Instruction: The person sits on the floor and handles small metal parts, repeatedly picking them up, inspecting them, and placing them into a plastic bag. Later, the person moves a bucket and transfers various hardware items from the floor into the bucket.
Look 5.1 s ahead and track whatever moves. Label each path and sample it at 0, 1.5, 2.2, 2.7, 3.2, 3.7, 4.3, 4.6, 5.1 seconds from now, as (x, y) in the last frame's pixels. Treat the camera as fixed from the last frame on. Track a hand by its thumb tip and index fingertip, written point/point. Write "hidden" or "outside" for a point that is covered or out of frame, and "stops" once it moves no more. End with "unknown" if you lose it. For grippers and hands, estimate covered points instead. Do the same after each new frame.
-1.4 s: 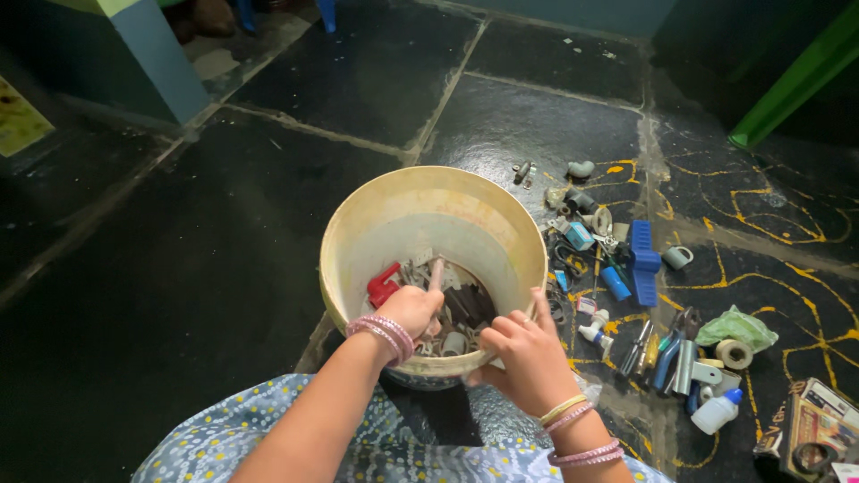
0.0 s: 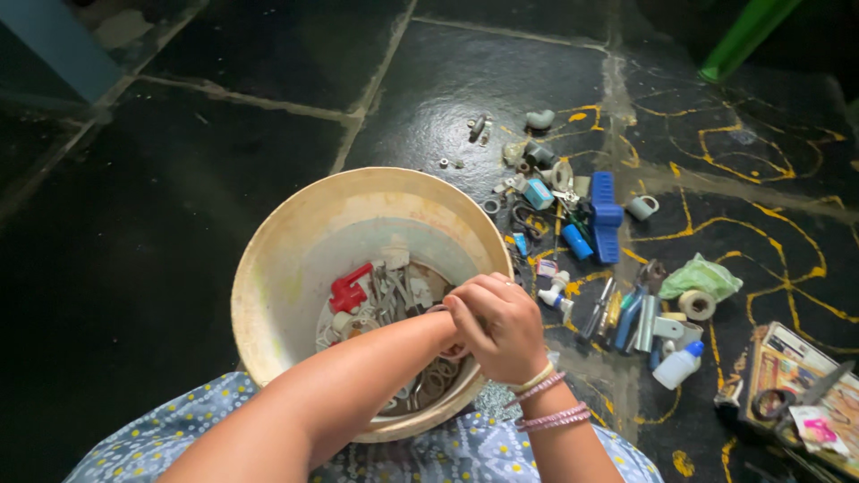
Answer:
slim clear tester screwdriver: (597, 307) (592, 307) (616, 306) (616, 306) (616, 306) (616, 306) (606, 289) (587, 297) (583, 307)
dark flat metal bar: hidden hidden (479, 275) (439, 299) (433, 328) hidden hidden hidden hidden
left hand: (473, 338)/(468, 332) (427, 301)/(412, 291) (472, 304)/(470, 273) (451, 308)/(446, 315) (424, 343)/(429, 335) (430, 373)/(433, 368) (438, 337)/(433, 327) stops
right hand: (451, 301)/(454, 300) (570, 324)/(587, 331) (481, 313)/(492, 279) (582, 286)/(587, 274) (573, 301)/(580, 298) (574, 328)/(601, 311) (587, 318)/(600, 314) (572, 320)/(600, 322) (585, 329)/(590, 334)

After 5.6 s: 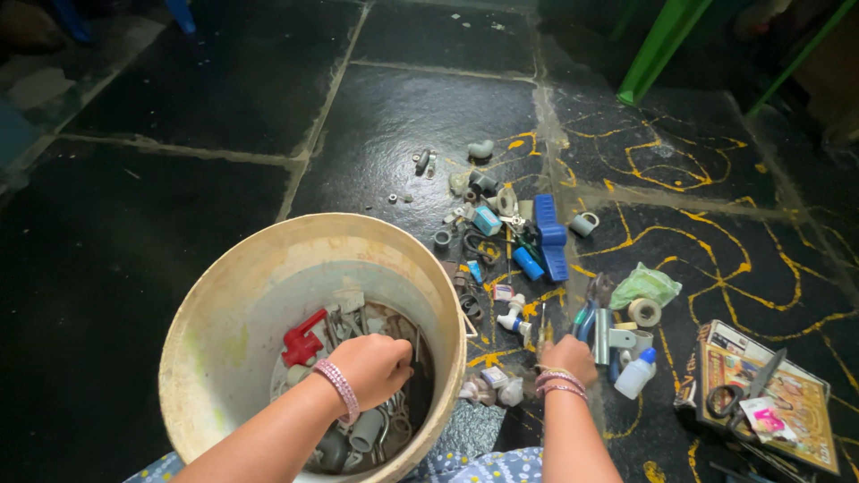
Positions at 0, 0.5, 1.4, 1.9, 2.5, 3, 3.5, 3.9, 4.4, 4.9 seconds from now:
yellow-handled screwdriver: hidden hidden (584, 311) (583, 364) (592, 385) (615, 383) (603, 384) (633, 396) outside hidden
slim clear tester screwdriver: (542, 325) (540, 328) (549, 346) stops
left hand: (409, 373)/(398, 370) (411, 375)/(399, 372) (415, 356)/(409, 354) (443, 435)/(420, 385) (417, 457)/(393, 420) (411, 454)/(385, 421) (407, 456)/(385, 421) (407, 456)/(384, 424) (409, 445)/(389, 418) (391, 444)/(372, 410)
right hand: (548, 342)/(562, 347) (551, 341)/(560, 345) (586, 321)/(586, 310) (608, 363)/(579, 343) (608, 374)/(595, 358) (641, 370)/(603, 372) (640, 371)/(599, 359) (643, 395)/(634, 372) outside outside

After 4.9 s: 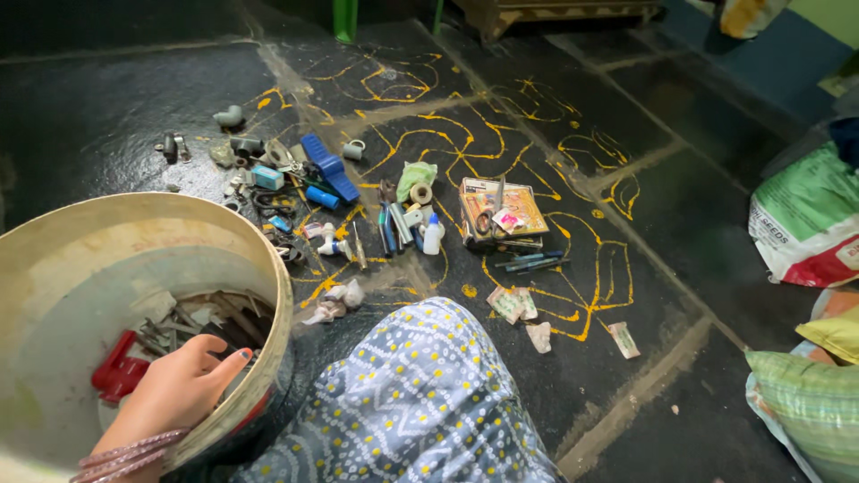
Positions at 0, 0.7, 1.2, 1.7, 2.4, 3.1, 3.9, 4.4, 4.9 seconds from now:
yellow-handled screwdriver: hidden hidden hidden hidden (476, 239) (390, 244) (387, 237) (389, 242) (383, 235)
right hand: (735, 411)/(710, 409) (702, 424)/(692, 428) unknown

